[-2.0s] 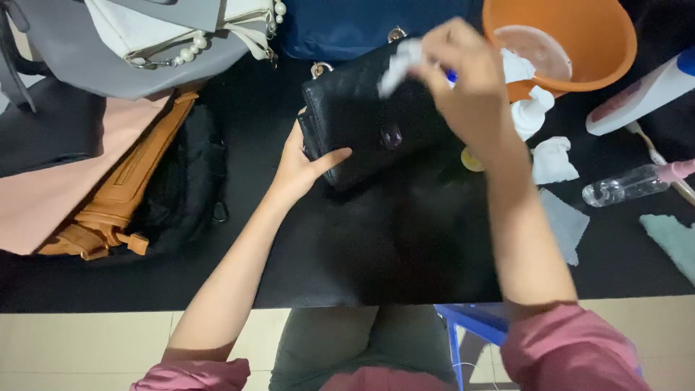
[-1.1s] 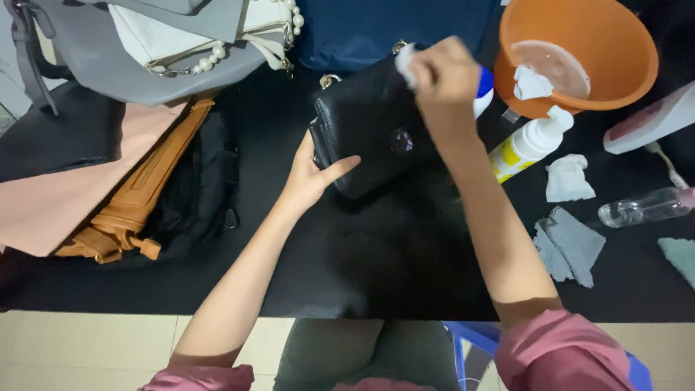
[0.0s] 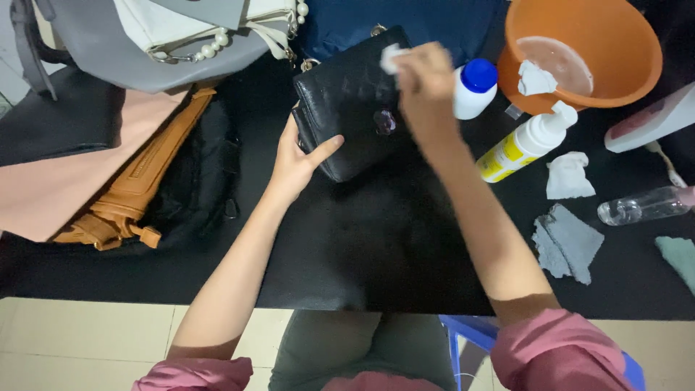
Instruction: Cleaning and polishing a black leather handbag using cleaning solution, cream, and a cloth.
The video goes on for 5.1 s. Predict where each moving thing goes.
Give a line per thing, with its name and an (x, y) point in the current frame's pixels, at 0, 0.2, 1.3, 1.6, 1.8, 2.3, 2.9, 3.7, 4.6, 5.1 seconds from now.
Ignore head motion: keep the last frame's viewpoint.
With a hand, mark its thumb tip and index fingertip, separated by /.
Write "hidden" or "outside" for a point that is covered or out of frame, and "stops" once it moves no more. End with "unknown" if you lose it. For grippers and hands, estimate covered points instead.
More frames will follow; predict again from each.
black quilted leather handbag: (362, 104) (365, 102) (366, 102) (370, 108) (360, 111) (384, 96) (372, 111) (357, 111) (381, 100) (371, 106)
small white wiping cloth: (392, 59) (385, 69) (394, 93) (417, 34) (348, 70) (299, 75) (392, 77) (363, 46) (315, 101) (391, 93)
left hand: (340, 138)/(322, 103) (343, 138)/(324, 100) (342, 137)/(327, 104) (346, 144)/(331, 102) (346, 143)/(330, 100) (349, 148)/(328, 95) (349, 150)/(331, 100) (346, 142)/(331, 105) (341, 142)/(327, 104) (348, 143)/(327, 97)
right hand: (405, 64)/(396, 64) (397, 72)/(394, 77) (396, 97)/(397, 100) (429, 37)/(422, 36) (365, 70)/(359, 80) (308, 72)/(301, 75) (396, 88)/(405, 96) (371, 57)/(366, 54) (323, 109)/(315, 106) (393, 99)/(393, 106)

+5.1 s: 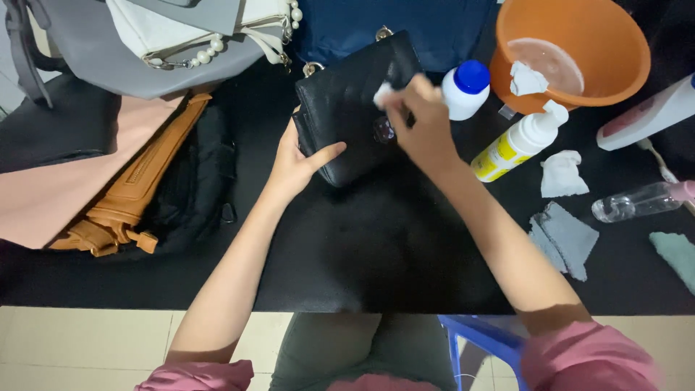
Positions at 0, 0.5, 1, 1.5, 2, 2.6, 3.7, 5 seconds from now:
small white wiping cloth: (383, 96) (415, 88) (411, 65) (406, 50) (356, 121) (326, 116) (303, 107) (364, 60)
left hand: (342, 145)/(321, 101) (342, 150)/(323, 105) (344, 152)/(331, 114) (341, 147)/(328, 112) (341, 146)/(325, 109) (341, 150)/(324, 108) (340, 153)/(328, 119) (340, 149)/(329, 116)
right hand: (385, 102)/(386, 108) (420, 95)/(421, 96) (422, 66)/(416, 60) (415, 49)/(410, 45) (359, 125)/(358, 133) (338, 128)/(332, 120) (324, 119)/(304, 107) (369, 72)/(366, 77)

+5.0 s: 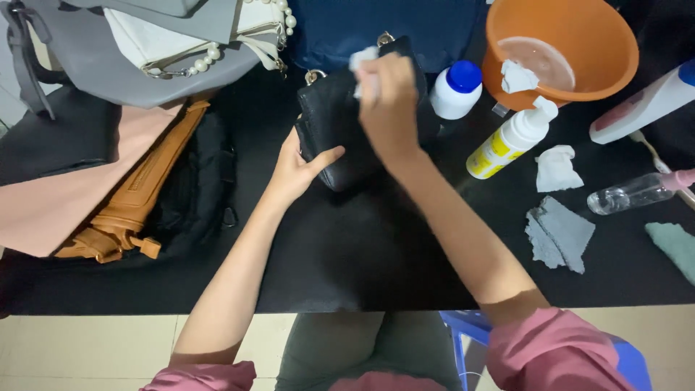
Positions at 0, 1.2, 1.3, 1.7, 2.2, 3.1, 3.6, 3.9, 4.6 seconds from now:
black quilted leather handbag: (354, 117) (367, 114) (367, 113) (366, 94) (376, 122) (379, 124) (375, 123) (370, 111) (370, 117)
small white wiping cloth: (363, 62) (391, 76) (409, 66) (359, 105) (473, 236) (539, 167) stops
grey polishing cloth: (564, 231) (564, 231) (564, 231) (564, 231) (564, 231) (564, 231) (561, 224) (477, 212) (402, 73)
left hand: (342, 149)/(330, 118) (343, 149)/(330, 115) (344, 149)/(332, 114) (344, 148)/(332, 118) (354, 160)/(340, 118) (352, 160)/(339, 120) (353, 163)/(339, 124) (350, 150)/(330, 116) (349, 154)/(332, 109)
right hand: (368, 73)/(365, 79) (392, 87)/(391, 95) (408, 72)/(407, 80) (355, 122)/(357, 115) (493, 230)/(483, 224) (560, 159)/(563, 147) (538, 242)/(554, 216) (492, 193)/(460, 184) (399, 67)/(413, 58)

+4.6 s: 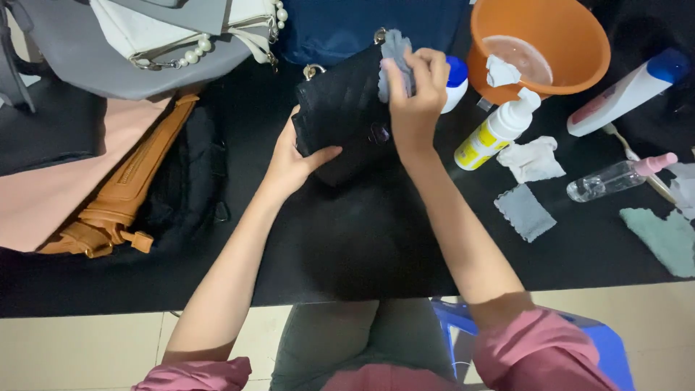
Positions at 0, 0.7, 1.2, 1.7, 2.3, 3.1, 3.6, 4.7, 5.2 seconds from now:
black quilted leather handbag: (361, 111) (338, 117) (360, 110) (346, 117) (366, 99) (364, 116) (361, 109) stops
grey polishing cloth: (393, 65) (339, 70) (382, 48) (334, 97) (324, 124) (391, 104) (395, 77) (396, 70) (430, 67)
left hand: (340, 147)/(322, 103) (339, 147)/(323, 102) (339, 144)/(314, 92) (337, 144)/(311, 93) (348, 161)/(323, 100) (343, 142)/(332, 101) (336, 138)/(331, 111) (333, 135)/(324, 126) (336, 138)/(329, 118)
right hand: (389, 62)/(401, 53) (344, 74)/(341, 66) (382, 51)/(385, 43) (355, 98)/(342, 89) (344, 124)/(327, 126) (399, 106)/(403, 95) (405, 72)/(402, 67) (404, 67)/(401, 56) (435, 73)/(428, 62)

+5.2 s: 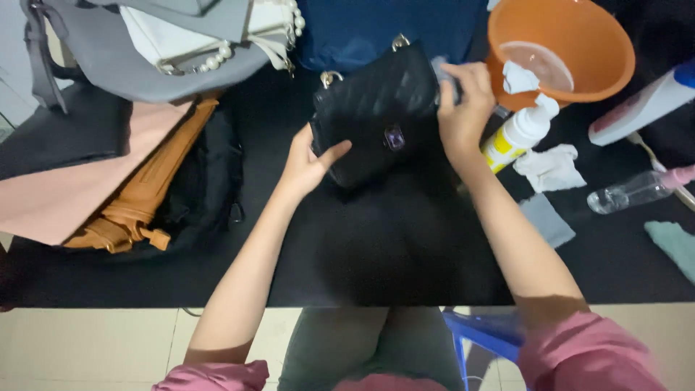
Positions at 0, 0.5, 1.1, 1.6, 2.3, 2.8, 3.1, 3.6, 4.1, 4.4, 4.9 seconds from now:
black quilted leather handbag: (377, 112) (373, 111) (371, 114) (361, 121) (387, 104) (385, 104) (383, 113) (389, 123) (374, 117) (361, 120) (376, 118)
grey polishing cloth: (443, 74) (407, 79) (393, 60) (361, 71) (320, 112) (339, 129) (355, 162) (437, 87) (405, 66) (375, 74) (407, 93)
left hand: (349, 143)/(342, 123) (346, 141)/(338, 132) (346, 141)/(336, 134) (353, 147)/(348, 131) (342, 146)/(340, 133) (356, 159)/(346, 133) (365, 172)/(353, 123) (364, 154)/(355, 116) (355, 148)/(340, 146) (355, 148)/(333, 148) (355, 151)/(336, 153)
right hand: (449, 80)/(442, 69) (418, 81)/(409, 72) (397, 64)/(393, 56) (381, 68)/(360, 63) (332, 107)/(322, 93) (353, 127)/(331, 129) (365, 158)/(356, 164) (448, 80)/(447, 69) (414, 69)/(407, 49) (374, 83)/(370, 69) (422, 105)/(410, 98)

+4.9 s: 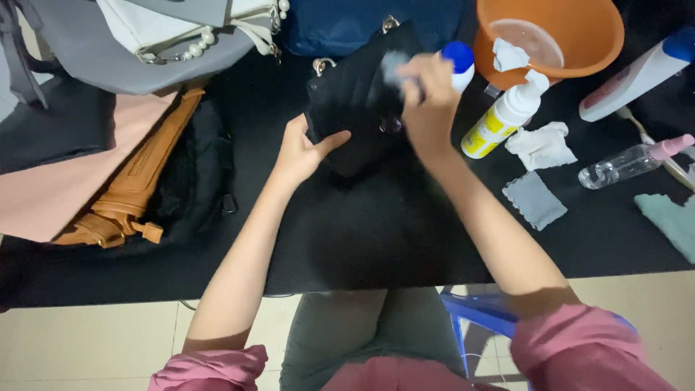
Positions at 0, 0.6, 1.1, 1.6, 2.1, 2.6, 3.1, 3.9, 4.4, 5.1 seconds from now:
black quilted leather handbag: (367, 98) (371, 100) (367, 98) (370, 87) (364, 79) (357, 98) (360, 101) (370, 94) (370, 91) (379, 104)
grey polishing cloth: (397, 71) (415, 55) (385, 68) (324, 123) (351, 94) (364, 62) (370, 49) (358, 127) (366, 126) (411, 136)
left hand: (347, 133)/(328, 136) (349, 135)/(329, 137) (346, 134)/(328, 134) (343, 132)/(338, 119) (342, 129)/(328, 129) (342, 130)/(328, 129) (342, 133)/(334, 125) (342, 137)/(341, 125) (340, 134)/(340, 122) (350, 138)/(348, 124)
right hand: (413, 82)/(401, 75) (418, 63)/(414, 57) (395, 77)/(393, 73) (339, 128)/(330, 129) (371, 102)/(355, 96) (376, 73)/(367, 65) (382, 62)/(376, 52) (360, 139)/(356, 136) (372, 128)/(369, 131) (413, 133)/(415, 129)

